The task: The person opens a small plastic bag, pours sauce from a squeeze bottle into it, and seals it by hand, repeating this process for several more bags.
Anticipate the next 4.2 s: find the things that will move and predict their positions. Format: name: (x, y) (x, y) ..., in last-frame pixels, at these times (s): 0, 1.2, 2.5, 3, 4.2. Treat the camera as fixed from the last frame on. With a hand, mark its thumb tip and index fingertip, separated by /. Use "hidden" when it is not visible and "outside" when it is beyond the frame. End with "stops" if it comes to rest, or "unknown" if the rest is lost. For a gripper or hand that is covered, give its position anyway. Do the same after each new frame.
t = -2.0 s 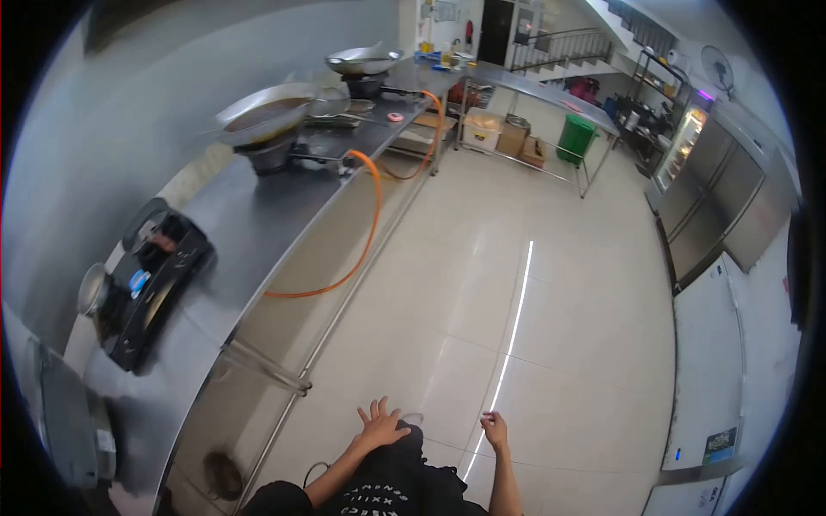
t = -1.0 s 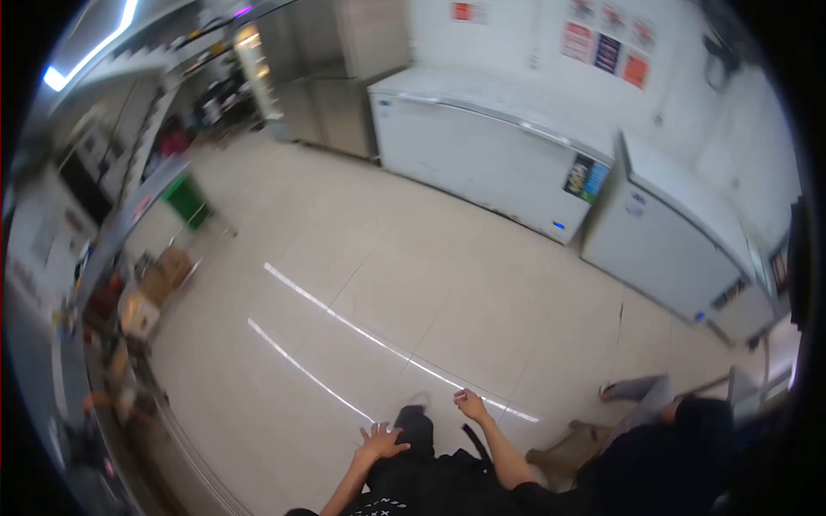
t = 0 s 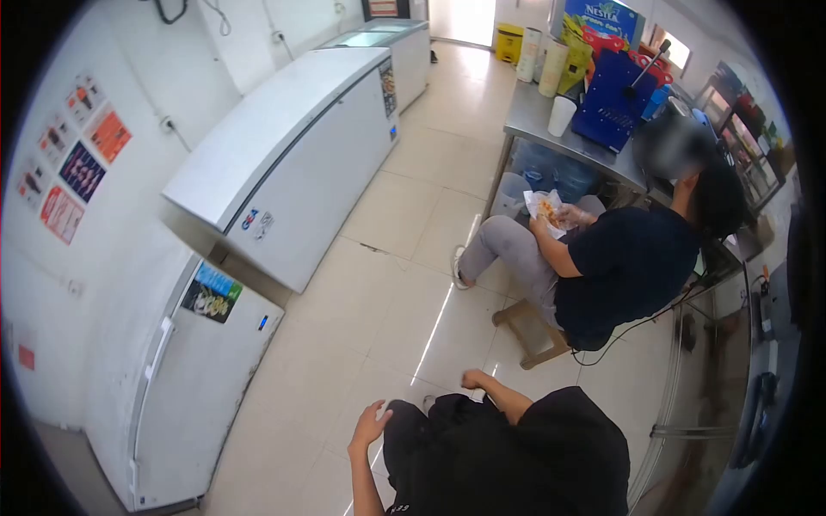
left hand: (391, 411)/(382, 400) (356, 152)/(356, 155) (424, 82)/(421, 87) (434, 71)/(432, 76) (514, 50)/(514, 52)
right hand: (459, 386)/(465, 384) (439, 209)/(444, 217) (474, 102)/(476, 105) (476, 72)/(479, 78) (536, 66)/(533, 71)

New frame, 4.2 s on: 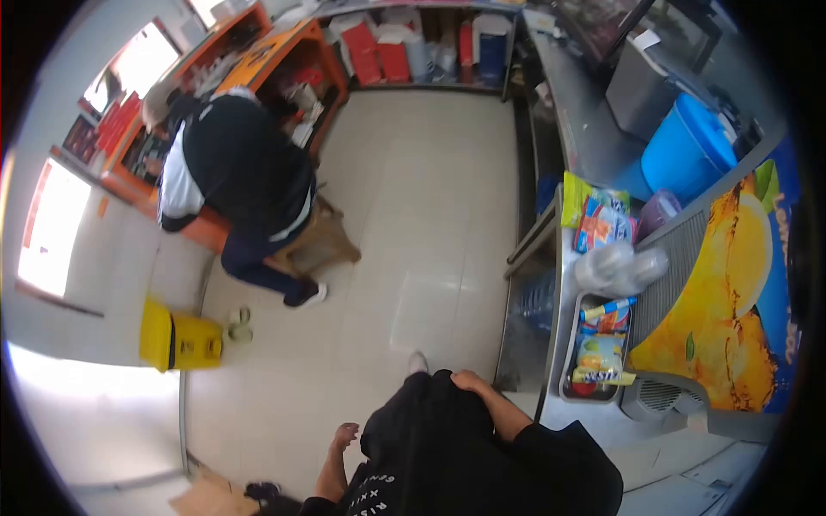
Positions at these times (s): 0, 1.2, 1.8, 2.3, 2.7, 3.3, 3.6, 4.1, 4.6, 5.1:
crumpled white plastic bag with blue print: hidden (540, 93) (540, 93) (540, 93) (533, 83) (522, 70) (515, 62) (507, 65) (501, 77) (521, 97)
left hand: (360, 428)/(359, 424) (398, 215)/(396, 227) (443, 88)/(439, 93) (438, 85)/(434, 92) (480, 50)/(477, 55) (473, 58)/(473, 62) (487, 60)/(496, 61) (496, 58)/(507, 58) (508, 67)/(513, 75) (518, 76)/(521, 84)
right hand: (448, 376)/(455, 380) (493, 165)/(489, 177) (504, 104)/(503, 108) (530, 91)/(543, 94) (534, 89)/(542, 91) (530, 85)/(533, 89) (509, 61)/(511, 62) (497, 56)/(503, 59) (497, 80)/(515, 95) (513, 104)/(522, 107)

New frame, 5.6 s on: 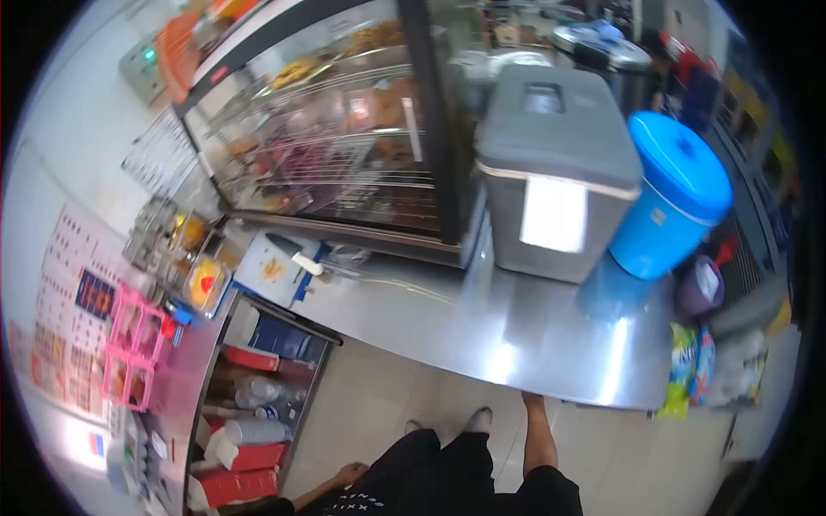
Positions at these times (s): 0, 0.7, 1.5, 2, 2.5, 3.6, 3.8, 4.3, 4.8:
left hand: (368, 466)/(368, 468) (379, 501)/(380, 502) outside (352, 515)/outside (297, 477)/(309, 480) (199, 449)/(204, 452) (186, 441)/(191, 442) (161, 385)/(165, 386) (164, 343)/(170, 344)
right hand: (523, 377)/(524, 372) (518, 400)/(530, 383) (403, 431)/(410, 420) (356, 414)/(362, 407) (271, 361)/(275, 358) (170, 345)/(168, 342) (169, 323)/(166, 318) (161, 331)/(170, 318) (167, 328)/(178, 323)

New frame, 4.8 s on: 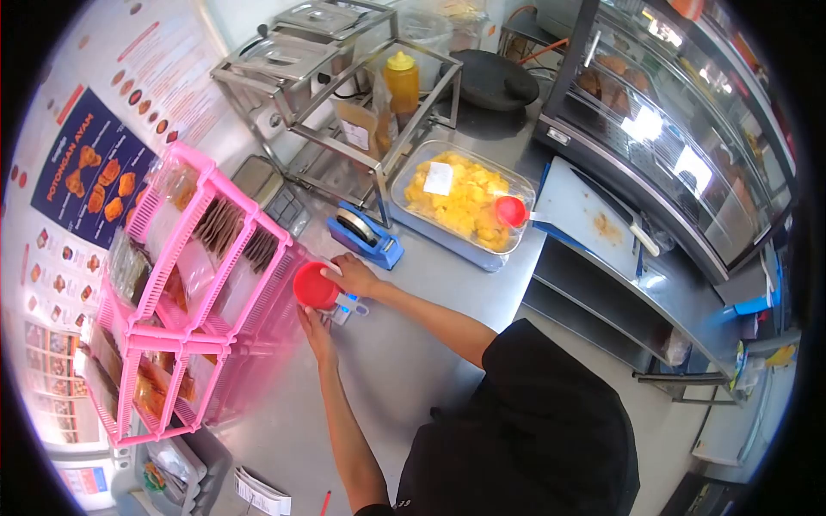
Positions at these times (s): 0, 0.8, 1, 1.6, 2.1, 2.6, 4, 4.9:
red measuring cup with white handle: (316, 285) (516, 352) (619, 321) (714, 310) (714, 302) stops
small digital scale: (338, 307) (527, 371) (620, 345) (704, 323) (706, 316) (706, 318) hidden hidden
large brown sauce pouch with white label: (357, 129) (357, 129) (357, 129) (357, 129) (357, 129) (357, 129) (357, 129) (338, 142)
left hand: (306, 307)/(300, 303) (516, 370)/(507, 358) (620, 329)/(611, 322) (717, 305)/(712, 305) (714, 298)/(704, 296) (699, 313)/(701, 301) (549, 360)/(542, 353) (424, 384)/(413, 386)
right hand: (321, 273)/(333, 260) (537, 347)/(537, 329) (639, 321)/(631, 312) (720, 313)/(714, 319) (722, 315)/(716, 315) (716, 326)/(714, 324) (561, 274)/(560, 263) (324, 122)/(329, 125)

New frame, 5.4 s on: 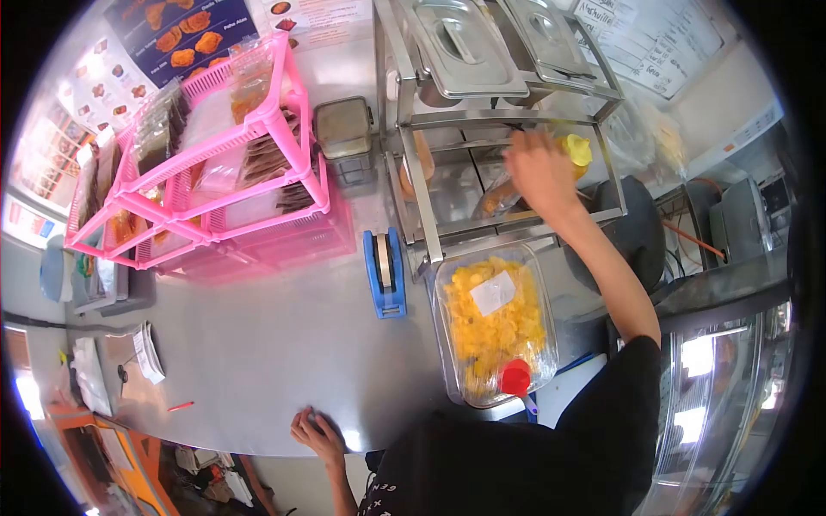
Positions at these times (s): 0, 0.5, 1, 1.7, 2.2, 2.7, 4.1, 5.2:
blue tape dispenser: (385, 272) (385, 272) (384, 271) (159, 324) (133, 278) (143, 278) (128, 268) (128, 268)
squeeze bottle with yellow cap: (572, 157) (572, 157) (572, 157) (572, 157) (572, 157) (572, 157) (588, 214) (182, 363)
slim clear pouch of brown sauce: (506, 191) (457, 158) (450, 156) (450, 156) (450, 156) (450, 156) hidden hidden
left hand: (318, 417)/(308, 411) (368, 378)/(340, 362) (395, 316)/(371, 299) (177, 337)/(159, 342) (149, 295)/(126, 309) (143, 276)/(135, 292) (201, 415)/(185, 408) (170, 394)/(163, 385)
right hand: (502, 155)/(524, 147) (481, 139)/(478, 139) (487, 147)/(484, 146) (512, 267)/(521, 244) (404, 331)/(419, 302) (457, 359)/(473, 343) (633, 220)/(671, 205) (167, 303)/(159, 281)

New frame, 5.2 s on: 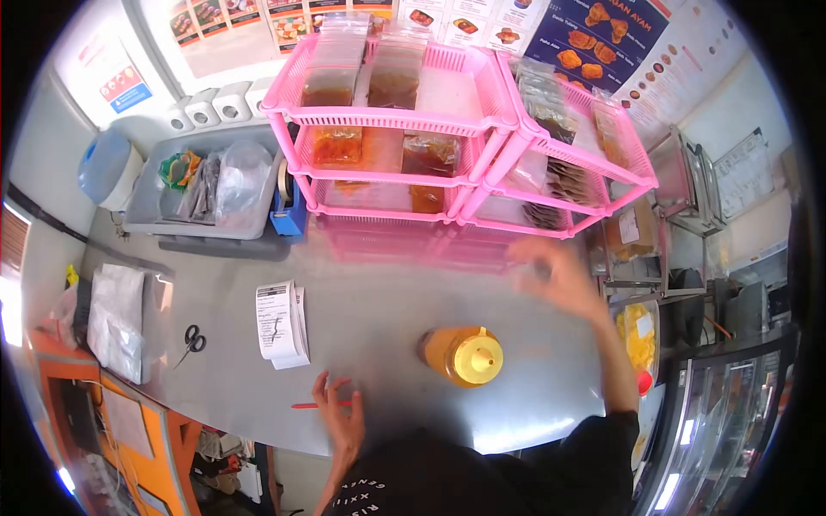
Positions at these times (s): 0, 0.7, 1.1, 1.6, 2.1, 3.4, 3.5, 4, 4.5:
pack of small zip bags: (527, 173) (532, 197) (539, 450) (406, 451) (381, 427) (402, 432) (397, 432) (376, 426) (383, 439)
left hand: (356, 393)/(347, 380) (369, 406)/(362, 394) (477, 497)/(465, 458) (424, 467)/(408, 429) (416, 450)/(422, 432) (378, 439)/(386, 424) (373, 439)/(379, 427) (391, 452)/(393, 427) (405, 455)/(413, 429)
right hand: (519, 281)/(515, 253) (560, 222)/(564, 226) (560, 440)/(568, 439) (436, 441)/(441, 438) (411, 450)/(406, 424) (418, 439)/(415, 425) (416, 439)/(409, 429) (428, 428)/(420, 425) (452, 421)/(451, 416)

